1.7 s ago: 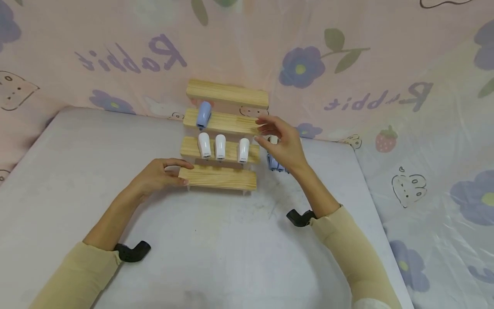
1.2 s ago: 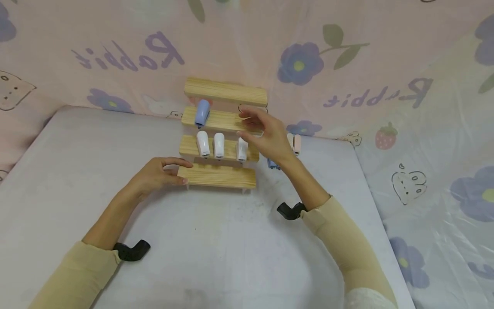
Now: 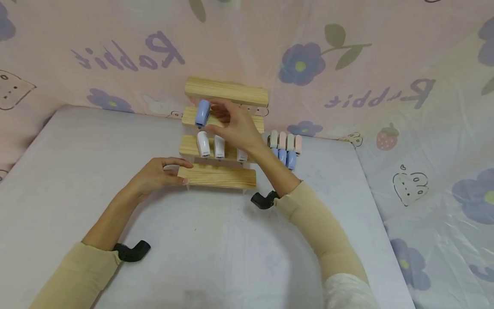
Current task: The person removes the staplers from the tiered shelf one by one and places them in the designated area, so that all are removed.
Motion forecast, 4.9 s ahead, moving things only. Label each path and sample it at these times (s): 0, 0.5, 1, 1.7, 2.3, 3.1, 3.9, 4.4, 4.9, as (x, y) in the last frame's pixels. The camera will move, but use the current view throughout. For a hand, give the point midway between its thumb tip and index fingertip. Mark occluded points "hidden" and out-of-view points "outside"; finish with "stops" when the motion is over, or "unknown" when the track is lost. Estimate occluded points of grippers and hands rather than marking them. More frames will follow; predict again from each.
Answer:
blue mini stapler: (202, 112) (203, 112) (204, 112) (216, 112) (231, 116) (252, 121) (273, 131) (282, 140) (292, 149)
right hand: (207, 114) (201, 112) (202, 111) (215, 109) (231, 115) (252, 121) (274, 129) (284, 139) (294, 149)

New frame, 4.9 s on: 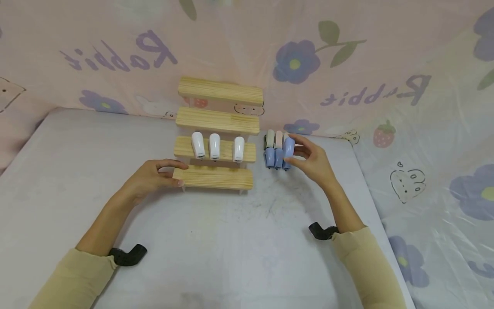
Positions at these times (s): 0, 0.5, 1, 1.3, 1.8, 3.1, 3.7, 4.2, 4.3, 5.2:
blue mini stapler: (289, 149) (297, 153) (300, 157) (298, 160) stops
right hand: (291, 148) (299, 152) (302, 157) (300, 159) (298, 160) (302, 151) (288, 153) (271, 151) (268, 151) (244, 150)

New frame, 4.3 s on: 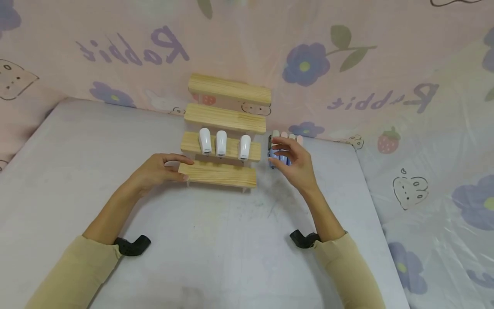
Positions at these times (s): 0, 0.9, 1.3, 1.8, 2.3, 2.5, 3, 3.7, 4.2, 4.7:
white mini stapler: (245, 147) (245, 147) (244, 147) (246, 149) (255, 152) (259, 154) (269, 157) (278, 169) (280, 175) (279, 177)
right hand: (274, 151) (250, 148) (244, 146) (244, 148) (255, 152) (259, 153) (269, 157) (279, 169) (279, 175) (280, 179)

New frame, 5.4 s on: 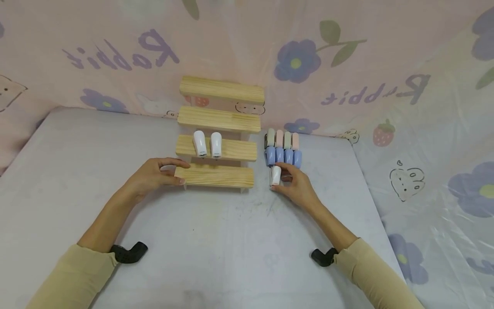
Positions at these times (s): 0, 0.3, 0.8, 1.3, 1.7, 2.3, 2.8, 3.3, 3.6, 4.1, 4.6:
white mini stapler: (215, 144) (215, 144) (215, 144) (215, 144) (215, 144) (215, 144) (215, 144) (215, 144) (216, 145) (221, 149) (232, 149)
right hand: (276, 177) (279, 174) (281, 166) (265, 161) (256, 154) (239, 149) (226, 145) (214, 144) (214, 144) (219, 148) (231, 148)

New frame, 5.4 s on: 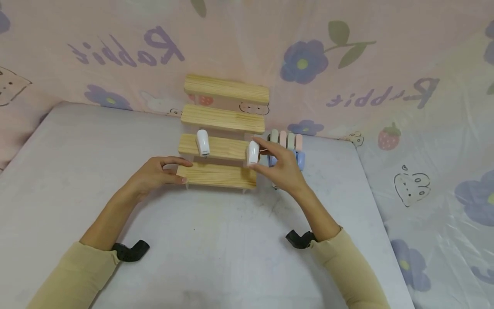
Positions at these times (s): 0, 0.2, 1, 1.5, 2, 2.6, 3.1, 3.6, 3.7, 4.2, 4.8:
white mini stapler: (252, 154) (257, 156) (275, 160) (287, 165) (292, 171) (291, 175) (290, 178) stops
right hand: (253, 153) (257, 155) (276, 161) (288, 165) (293, 171) (293, 175) (290, 178) (291, 178) (292, 178) (299, 169) (288, 157)

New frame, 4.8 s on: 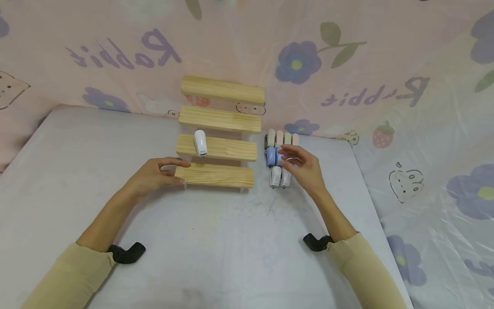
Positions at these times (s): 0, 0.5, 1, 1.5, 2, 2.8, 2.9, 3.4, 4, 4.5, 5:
white mini stapler: (201, 142) (201, 142) (201, 142) (201, 142) (201, 142) (203, 144) (204, 145) (214, 147) (232, 151) (244, 155) (259, 156)
right hand: (284, 155) (266, 148) (247, 144) (225, 143) (207, 142) (200, 143) (201, 143) (213, 145) (231, 149) (244, 153) (260, 155)

